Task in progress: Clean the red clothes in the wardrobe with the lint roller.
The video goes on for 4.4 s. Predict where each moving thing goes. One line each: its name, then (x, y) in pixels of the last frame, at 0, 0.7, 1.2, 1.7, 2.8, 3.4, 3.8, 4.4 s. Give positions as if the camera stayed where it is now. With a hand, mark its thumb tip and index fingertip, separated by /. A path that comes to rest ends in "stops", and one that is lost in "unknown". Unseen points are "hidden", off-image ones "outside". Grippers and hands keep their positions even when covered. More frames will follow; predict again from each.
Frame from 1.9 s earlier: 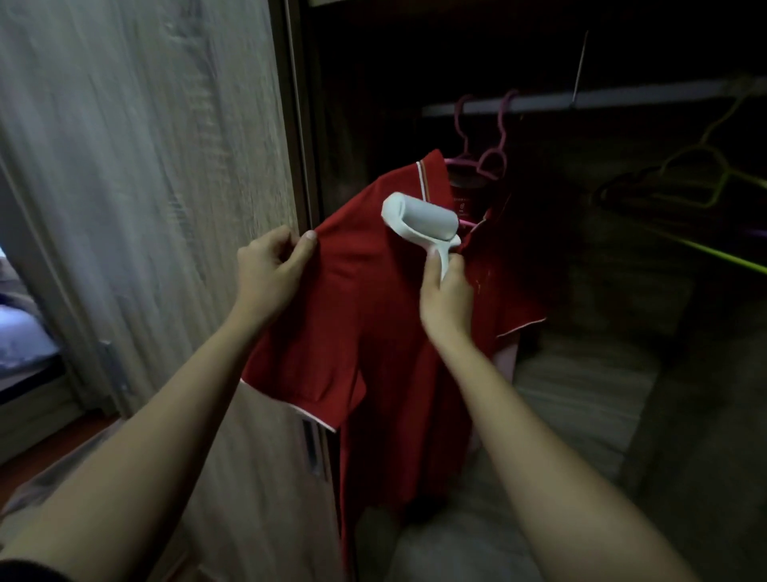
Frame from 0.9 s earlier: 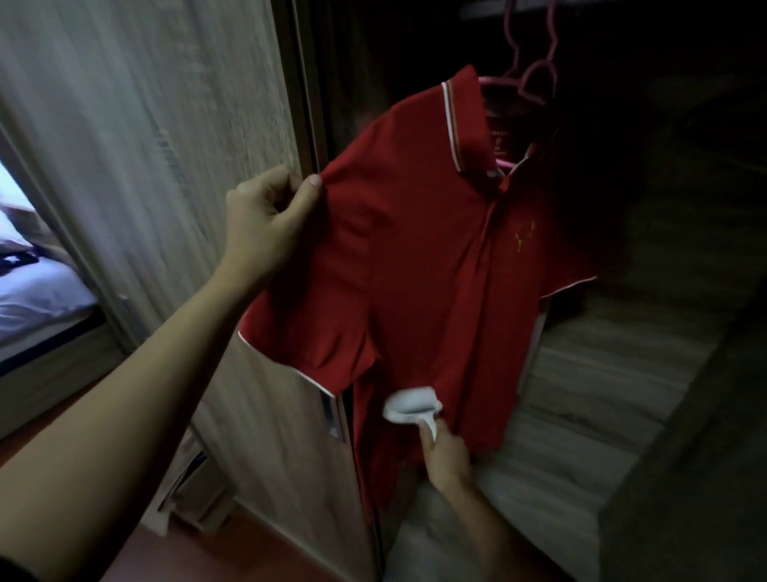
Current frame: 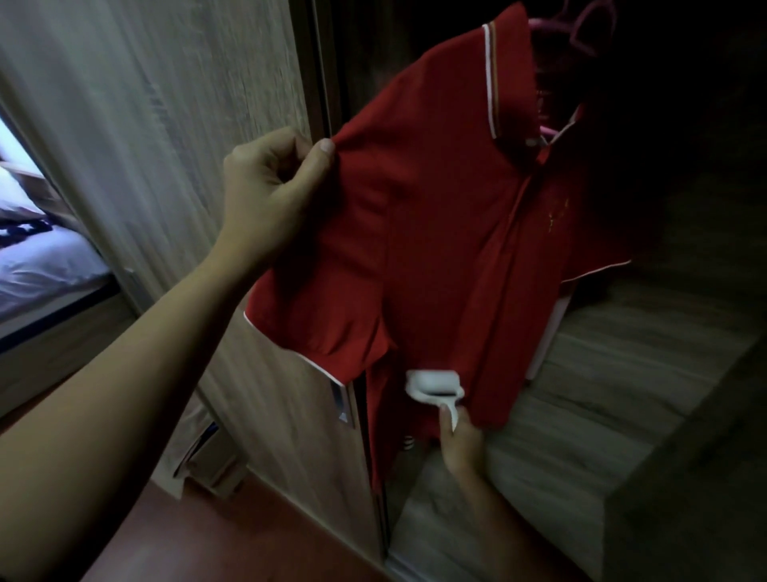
white lint roller: (435, 389) (428, 353) (543, 216) (461, 354) (469, 198) (423, 395) (458, 207) (473, 141)
red polo shirt with white trim: (455, 252) (443, 261) (447, 271) (444, 263) (442, 263) (447, 265) (436, 272) (437, 283)
right hand: (443, 402)/(450, 409) (448, 367)/(448, 375) (561, 234)/(547, 258) (494, 356)/(483, 373) (498, 231)/(491, 251) (433, 402)/(442, 402) (474, 248)/(464, 260) (479, 184)/(478, 192)

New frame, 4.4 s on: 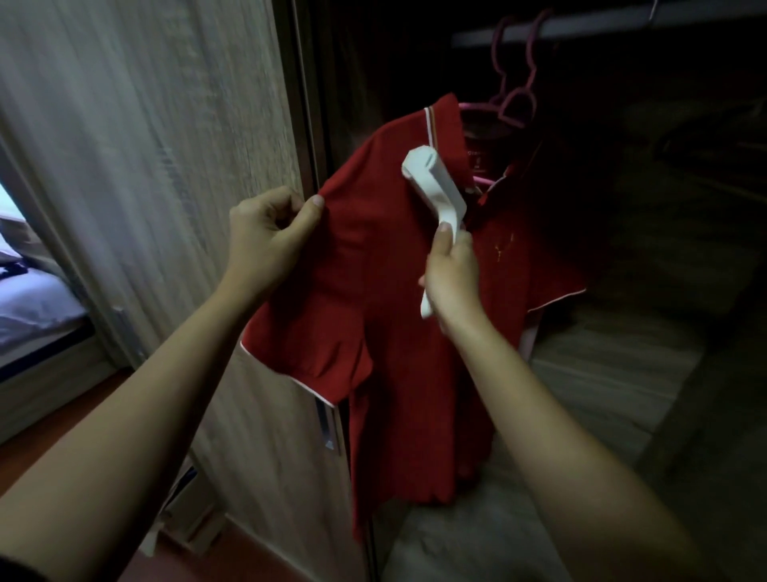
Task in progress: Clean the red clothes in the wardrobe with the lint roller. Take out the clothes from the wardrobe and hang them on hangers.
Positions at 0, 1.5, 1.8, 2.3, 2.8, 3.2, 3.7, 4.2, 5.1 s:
white lint roller: (436, 192) (590, 440) outside hidden hidden hidden hidden hidden hidden
red polo shirt with white trim: (413, 312) (575, 131) stops
left hand: (317, 195)/(305, 228) (481, 386)/(478, 353) outside unknown
right hand: (442, 226)/(443, 233) (612, 505)/(619, 497) outside unknown

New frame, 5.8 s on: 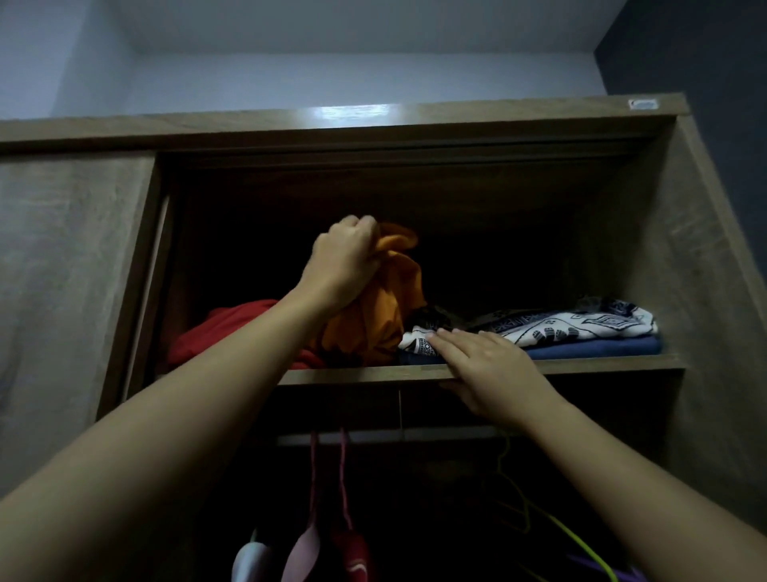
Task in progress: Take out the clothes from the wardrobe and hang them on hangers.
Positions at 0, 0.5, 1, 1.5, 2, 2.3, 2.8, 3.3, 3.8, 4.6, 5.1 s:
orange T-shirt: (374, 306) (363, 337) (355, 336) (342, 362) (369, 286) (352, 253) hidden hidden hidden hidden hidden
left hand: (379, 254)/(374, 234) (381, 346)/(387, 305) (373, 285)/(359, 280) (337, 368)/(371, 323) (341, 211)/(349, 174) (325, 166)/(330, 125) (224, 195)/(242, 144) unknown
right hand: (447, 396)/(436, 341) (445, 388)/(430, 337) (445, 384)/(426, 336) (446, 382)/(429, 334) (443, 388)/(428, 341) (411, 360)/(450, 265) (316, 342)/(361, 237) outside outside (567, 523)/(524, 508) outside

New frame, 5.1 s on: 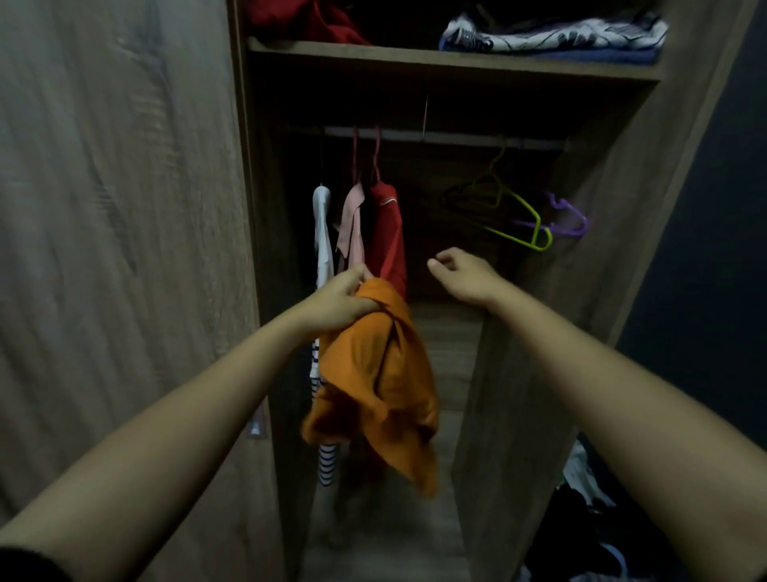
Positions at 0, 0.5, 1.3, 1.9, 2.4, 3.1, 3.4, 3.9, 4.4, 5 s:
orange T-shirt: (378, 378) (353, 404) (393, 428) (427, 416) (408, 453) (376, 450) (368, 426) (418, 463) (568, 418) (545, 387)
left hand: (383, 306)/(380, 296) (378, 220)/(374, 211) (391, 366)/(388, 335) (372, 325)/(381, 322) (432, 286)/(430, 304) (405, 282)/(401, 292) (353, 259)/(345, 274) (368, 330)/(392, 335) (484, 299)/(478, 291) (535, 202)/(507, 214)
right hand: (426, 255)/(436, 256) (359, 353)/(370, 325) (446, 320)/(434, 347) (482, 332)/(467, 350) (493, 335)/(501, 344) (426, 342)/(433, 352) (444, 369)/(441, 363) (519, 366)/(493, 340) (565, 296)/(549, 267) (579, 300)/(562, 273)

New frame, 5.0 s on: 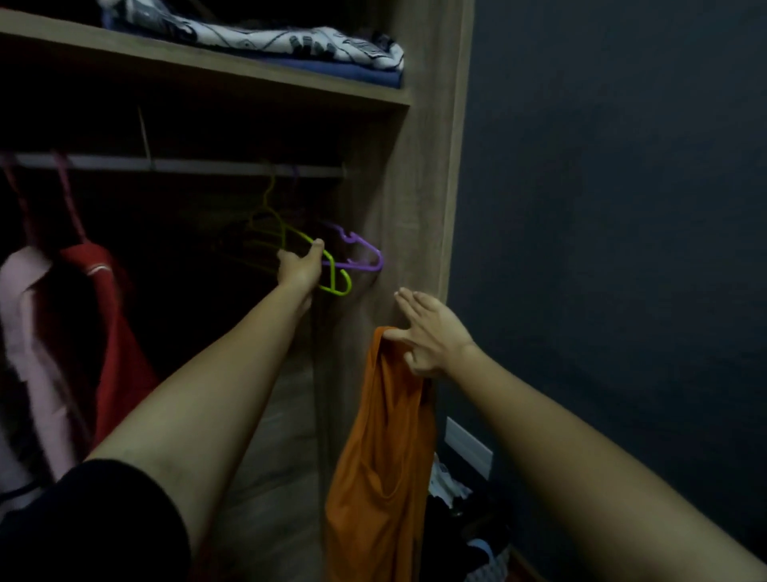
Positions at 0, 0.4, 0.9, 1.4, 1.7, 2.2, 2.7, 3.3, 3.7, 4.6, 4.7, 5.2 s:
orange T-shirt: (383, 468) (381, 459) (384, 452) (385, 448) (386, 477) (385, 499) (364, 520) (347, 555) outside outside outside outside
lime green hanger: (288, 246) (281, 232) (249, 222) (240, 256) (251, 344) (205, 436) (265, 448) (296, 400) (322, 428) (159, 443) (150, 485) (168, 438)
left hand: (322, 240)/(296, 255) (329, 237)/(325, 231) (286, 234)/(284, 223) (250, 276)/(252, 262) (250, 354)/(250, 372) (101, 493)/(121, 477) (165, 484)/(178, 466) (227, 551)/(218, 557) (124, 556)/(115, 575) (10, 497)/(6, 492) outside (27, 489)/(26, 481)
right hand: (393, 348)/(369, 319) (391, 346)/(370, 316) (389, 346)/(370, 314) (389, 346)/(368, 316) (388, 347)/(370, 316) (379, 358)/(366, 326) (324, 411)/(278, 378) (358, 367)/(326, 331) (364, 401)/(339, 384) (365, 417)/(361, 422) (373, 382)/(364, 403) (328, 400)/(317, 413)

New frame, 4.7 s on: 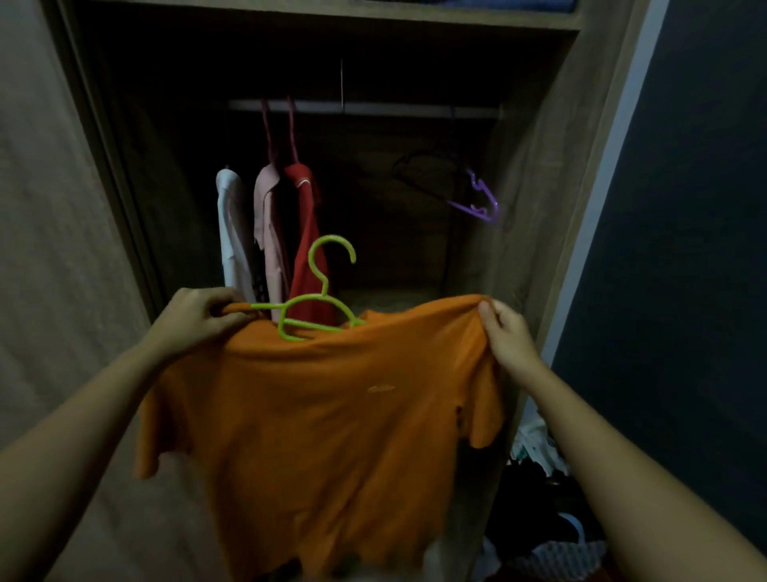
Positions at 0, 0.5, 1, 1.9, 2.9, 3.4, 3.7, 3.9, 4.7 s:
red polo shirt with white trim: (308, 246) (308, 246) (308, 246) (305, 293) (307, 249) (292, 212) stops
orange T-shirt: (330, 426) (334, 427) (344, 434) (391, 330) (369, 259) (357, 213) stops
lime green hanger: (319, 319) (333, 291) (358, 294) (380, 215) (359, 155) (359, 143) stops
left hand: (249, 316)/(249, 314) (265, 295)/(265, 291) (237, 299)/(245, 314) (325, 192)/(295, 171) (328, 163)/(317, 137) outside outside outside (258, 49)/outside
right hand: (482, 299)/(470, 313) (440, 299)/(430, 308) (459, 302)/(451, 306) (375, 230)/(370, 226) (353, 150)/(358, 136) (309, 22)/outside (318, 17)/outside (316, 18)/outside (321, 23)/outside

